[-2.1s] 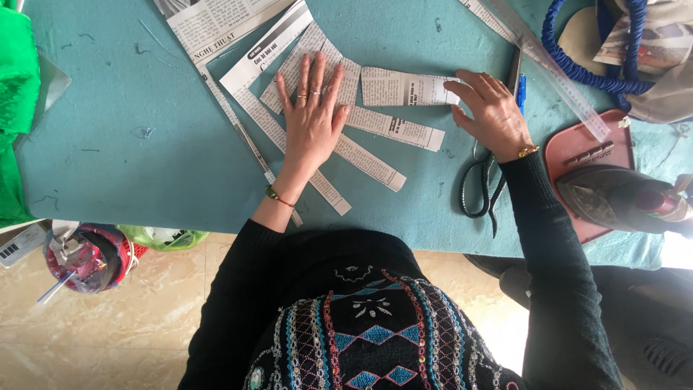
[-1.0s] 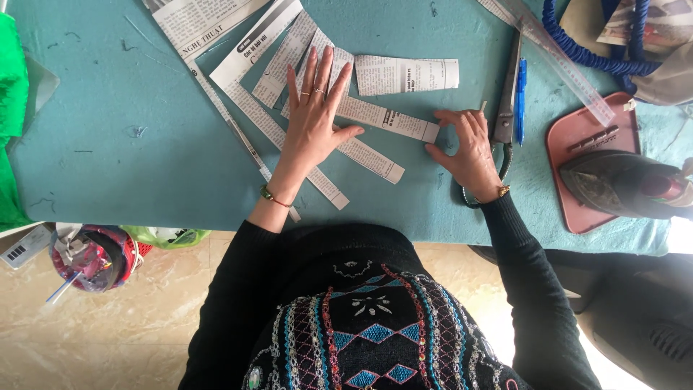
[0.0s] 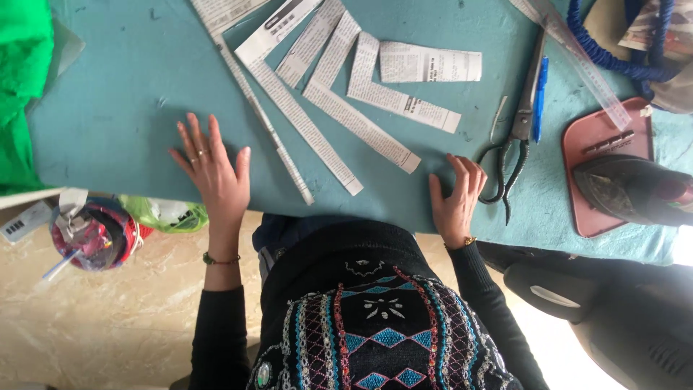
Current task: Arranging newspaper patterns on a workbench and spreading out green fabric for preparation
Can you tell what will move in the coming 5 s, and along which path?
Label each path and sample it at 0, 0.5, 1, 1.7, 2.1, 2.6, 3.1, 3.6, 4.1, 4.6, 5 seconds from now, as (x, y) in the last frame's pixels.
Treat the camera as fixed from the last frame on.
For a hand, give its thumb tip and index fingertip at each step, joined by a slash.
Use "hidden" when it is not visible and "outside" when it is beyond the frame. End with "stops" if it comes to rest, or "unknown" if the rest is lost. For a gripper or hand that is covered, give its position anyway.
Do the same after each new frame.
cut newspaper pattern: (305, 52) (305, 52) (305, 52) (305, 52) (305, 52) (305, 52) (305, 52) (305, 52) (305, 52) (305, 52) (298, 27)
left hand: (251, 147)/(213, 116) (249, 154)/(216, 124) (259, 179)/(245, 138) (241, 180)/(247, 142) (238, 167)/(245, 131) (237, 163)/(244, 127) (237, 161)/(244, 127) (237, 161)/(244, 127) (210, 116)/(194, 74) outside outside
right hand: (431, 174)/(450, 156) (427, 178)/(442, 162) (424, 183)/(438, 168) (422, 196)/(434, 185) (403, 206)/(411, 197) (403, 207)/(411, 197) (403, 206)/(411, 196) (403, 206)/(412, 197) (402, 207)/(410, 197) (396, 186)/(414, 176) (377, 107)/(401, 91)

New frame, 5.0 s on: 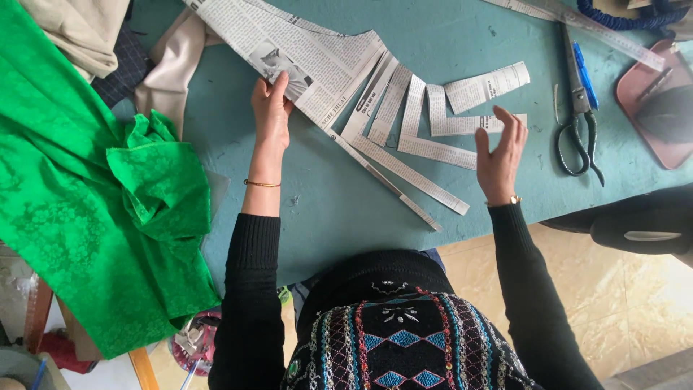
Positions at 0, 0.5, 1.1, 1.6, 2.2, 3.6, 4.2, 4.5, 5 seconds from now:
cut newspaper pattern: (368, 95) (363, 75) (371, 13) outside (467, 18) stops
clear plastic bag: hidden hidden outside outside outside outside outside (418, 134) (520, 150)
green patterned fabric bundle: hidden hidden outside outside outside outside outside (404, 137) (500, 150)
left hand: (285, 73)/(280, 74) (286, 63)/(288, 54) outside outside (269, 13)/outside outside (114, 7)/(119, 20) (354, 119)/(359, 122) (486, 156)/(493, 142)
right hand: (480, 129)/(495, 109) (418, 64)/(417, 42) outside unknown

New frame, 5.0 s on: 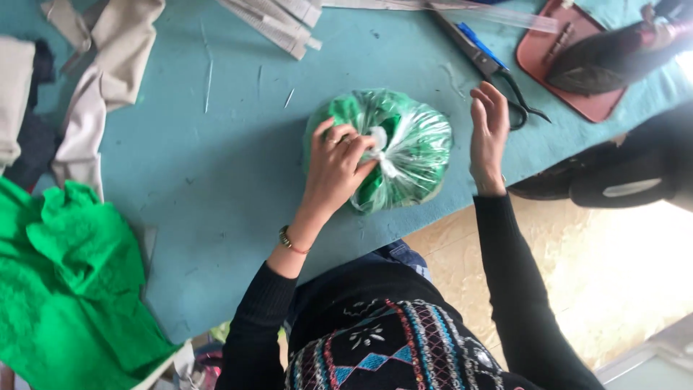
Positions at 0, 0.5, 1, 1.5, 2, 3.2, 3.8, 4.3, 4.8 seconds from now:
clear plastic bag: (381, 149) (372, 145) (370, 146) (370, 148) (363, 156) (338, 177) (343, 179) (340, 182) (336, 186)
green patterned fabric bundle: (381, 149) (374, 146) (374, 146) (374, 146) (368, 155) (344, 176) (349, 177) stops
left hand: (377, 157)/(371, 144) (380, 155)/(367, 151) (380, 156)/(376, 154) (384, 152)/(377, 156) (382, 174)/(369, 176) (365, 186)/(353, 183) (367, 184)/(353, 186) (368, 189)/(353, 191) (362, 182)/(354, 183)
right hand: (476, 101)/(485, 83) (385, 158)/(382, 146) (383, 162)/(382, 147) (390, 162)/(389, 150) (385, 173)/(383, 170) (356, 186)/(355, 178) (369, 189)/(371, 180) (371, 192)/(373, 184) (375, 195)/(372, 183)

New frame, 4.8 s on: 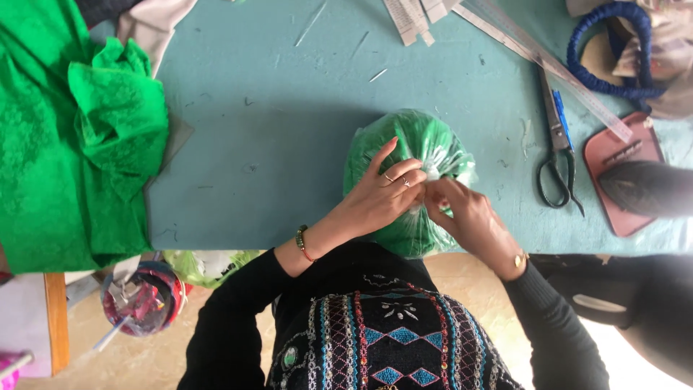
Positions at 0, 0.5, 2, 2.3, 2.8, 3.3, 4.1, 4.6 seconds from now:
left hand: (426, 188)/(416, 185) (430, 194)/(419, 187) (419, 190)/(413, 189) (424, 190)/(418, 185) (423, 197)/(418, 193) (421, 193)/(421, 193) (429, 207)/(420, 206) (430, 204)/(416, 205)
right hand: (424, 205)/(427, 194) (452, 193)/(452, 187) (424, 197)/(429, 189) (434, 193)/(429, 191) (435, 195)/(433, 189) (426, 197)/(433, 188) (428, 198)/(428, 191) (433, 193)/(433, 183)

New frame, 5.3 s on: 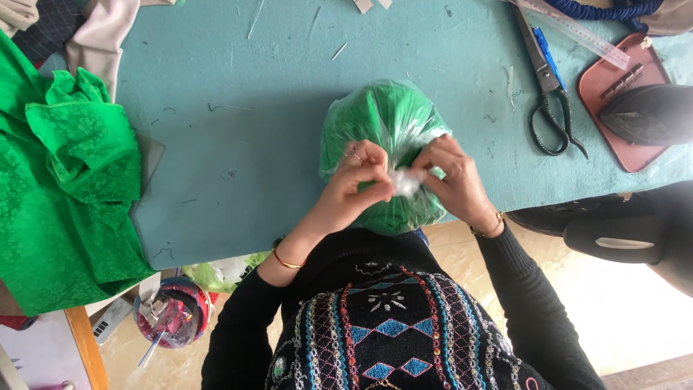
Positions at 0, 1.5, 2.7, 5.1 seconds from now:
clear plastic bag: (387, 155) (403, 145) (294, 145) hidden
green patterned fabric bundle: (387, 155) (381, 162) (249, 169) (397, 73)
left hand: (395, 190)/(386, 199) (336, 142)/(341, 148) (246, 126)/(291, 97) unknown
right hand: (408, 172)/(413, 171) (358, 172)/(374, 118) (345, 154)/(359, 123) (446, 141)/(453, 135)

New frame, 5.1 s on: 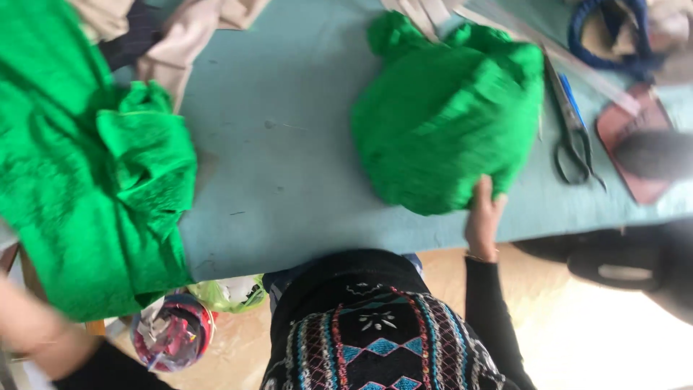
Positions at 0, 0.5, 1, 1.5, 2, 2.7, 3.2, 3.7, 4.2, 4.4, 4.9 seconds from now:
green patterned fabric bundle: (449, 117) (433, 130) (459, 131) (463, 124) (465, 121) (457, 139) (470, 162) (447, 176) (470, 183) (481, 186) (456, 188)
black-handled scissors: (570, 121) (570, 121) (575, 115) (600, 66) (607, 7) (628, 42) (628, 42) (628, 42) (628, 42) (628, 42) hidden
blue pen: (571, 100) (571, 100) (564, 83) (544, 14) outside outside outside hidden hidden hidden hidden
clear plastic ruler: (563, 60) (563, 60) (563, 60) (569, 45) (613, 14) (631, 40) outside outside outside outside hidden
right hand: (481, 178)/(484, 172) (547, 161)/(560, 155) (553, 122)/(574, 104) (548, 59)/(553, 43) (558, 20)/(556, 2) (561, 56)/(558, 36) (559, 72)/(536, 61) (499, 128)/(514, 135) (631, 185)/(652, 180) (535, 207)/(563, 176) (482, 298)/(485, 286)

